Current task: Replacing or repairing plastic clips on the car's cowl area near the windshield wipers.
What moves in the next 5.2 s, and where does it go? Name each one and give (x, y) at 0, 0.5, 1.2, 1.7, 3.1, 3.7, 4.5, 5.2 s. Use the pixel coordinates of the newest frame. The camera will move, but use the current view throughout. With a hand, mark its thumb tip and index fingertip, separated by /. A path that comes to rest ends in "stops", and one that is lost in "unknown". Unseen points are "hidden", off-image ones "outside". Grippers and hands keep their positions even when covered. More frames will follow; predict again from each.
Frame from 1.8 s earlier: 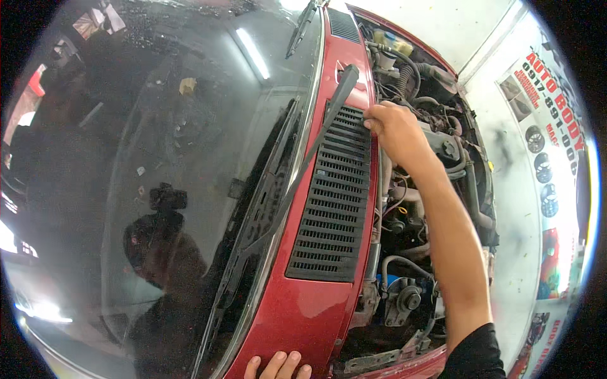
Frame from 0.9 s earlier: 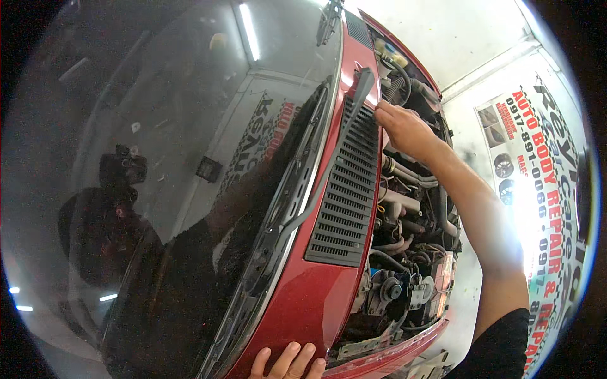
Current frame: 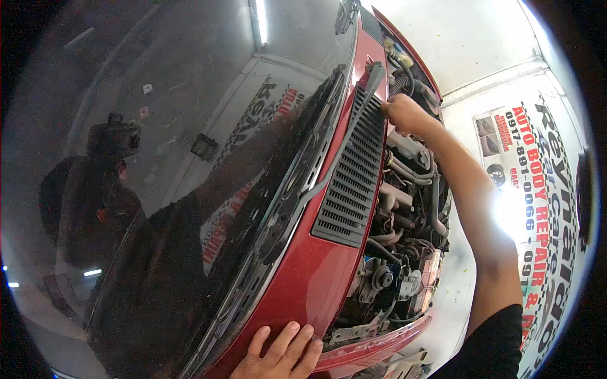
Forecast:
left hand: (308, 361)/(319, 342) (307, 361)/(318, 341) (307, 362)/(318, 341) (307, 359)/(317, 341) (369, 111)/(368, 104) (380, 104)/(369, 97) (363, 99)/(356, 96) (363, 96)/(358, 89)
right hand: (389, 121)/(389, 121) (391, 115)/(391, 113) (386, 115)/(388, 116) (389, 111)/(388, 107) (381, 121)/(379, 112) (381, 119)/(384, 115) (376, 126)/(376, 125) (374, 129)/(370, 128)

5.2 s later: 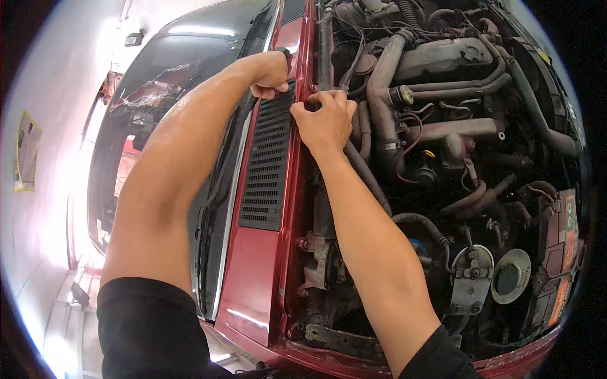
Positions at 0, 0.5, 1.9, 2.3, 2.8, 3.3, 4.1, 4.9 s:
small dark plastic clip: hidden (289, 86) hidden (278, 87) (290, 99) (292, 98) (180, 327) outside
left hand: (288, 87)/(275, 90) (287, 88)/(274, 92) (291, 78)/(284, 86) (274, 87)/(276, 95) (285, 101)/(288, 104) (286, 103)/(288, 107) (181, 335)/(183, 332) outside
right hand: (301, 106)/(312, 103) (302, 108)/(311, 106) (306, 106)/(311, 94) (295, 93)/(296, 82) (293, 96)/(290, 92) (297, 95)/(293, 95) (181, 321)/(174, 318) outside

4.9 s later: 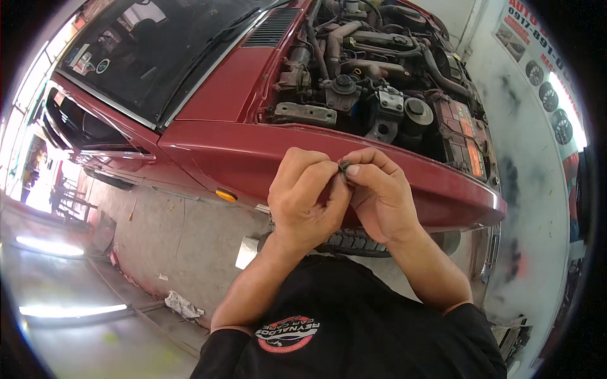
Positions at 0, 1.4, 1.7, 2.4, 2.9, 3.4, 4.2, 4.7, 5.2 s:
small dark plastic clip: (343, 168) (326, 203) (325, 200) (321, 196) (313, 189) (318, 189) (319, 230) (347, 319) hidden
left hand: (334, 170)/(335, 163) (320, 209)/(318, 204) (319, 205)/(318, 200) (318, 200)/(317, 198) (312, 191)/(308, 188) (314, 196)/(313, 189) (310, 232)/(311, 228) (341, 317)/(341, 316) (405, 362)/(406, 360)
right hand: (355, 165)/(349, 159) (340, 201)/(332, 194) (333, 198)/(326, 195) (325, 192)/(321, 192) (319, 188)/(313, 185) (322, 187)/(317, 184) (321, 229)/(318, 226) (352, 320)/(351, 316) (411, 372)/(420, 365)

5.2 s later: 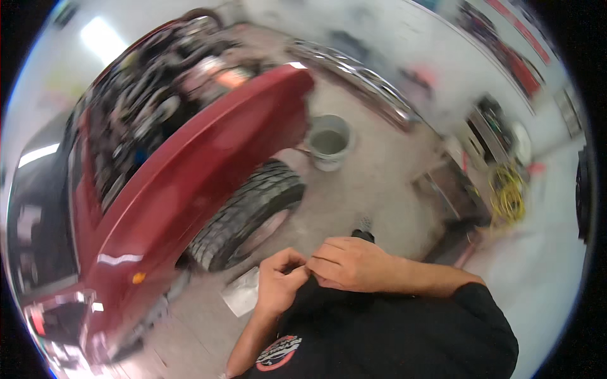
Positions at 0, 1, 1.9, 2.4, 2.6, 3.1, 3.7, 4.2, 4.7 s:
small dark plastic clip: hidden hidden hidden hidden hidden hidden outside (167, 6) (161, 11)
left hand: (309, 270)/(309, 267) (447, 80)/(449, 75) (362, 2)/(358, 0) outside outside outside outside (169, 6)/(167, 6) (162, 11)/(161, 10)
right hand: (324, 274)/(316, 261) (446, 86)/(442, 89) (361, 6)/(360, 8) outside outside outside outside (152, 11)/(147, 13) (112, 52)/(104, 56)

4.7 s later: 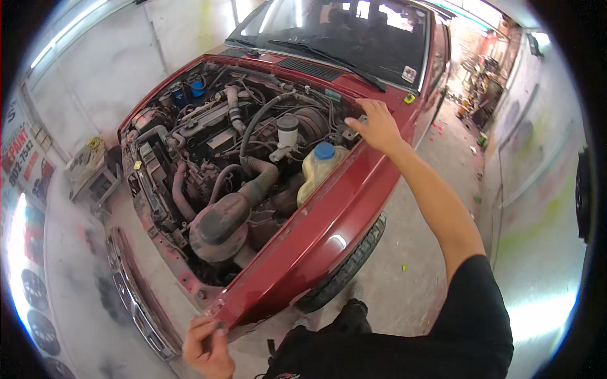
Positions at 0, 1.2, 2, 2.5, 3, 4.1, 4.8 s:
small dark plastic clip: (221, 326) (347, 278) (324, 268) (321, 253) (324, 278) outside (109, 364)
left hand: (220, 330)/(216, 325) (347, 280)/(345, 279) (324, 270)/(320, 268) (323, 256)/(318, 251) (323, 280)/(319, 279) outside (114, 369)/(109, 368)
right hand: (348, 120)/(359, 100) (316, 80)/(321, 78) (307, 71)/(312, 65) (274, 66)/(276, 64) (286, 69)/(281, 64) outside (108, 362)/(106, 358)

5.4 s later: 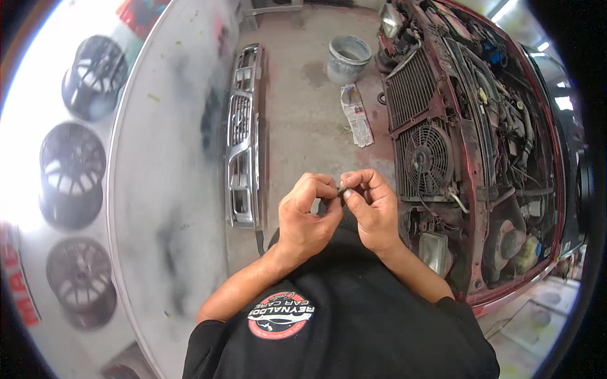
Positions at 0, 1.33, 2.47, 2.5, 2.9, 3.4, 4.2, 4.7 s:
small dark plastic clip: (341, 192) outside outside outside outside outside outside outside
left hand: (331, 197)/(331, 196) outside outside outside outside outside outside outside
right hand: (345, 194)/(346, 183) outside outside outside outside outside outside outside

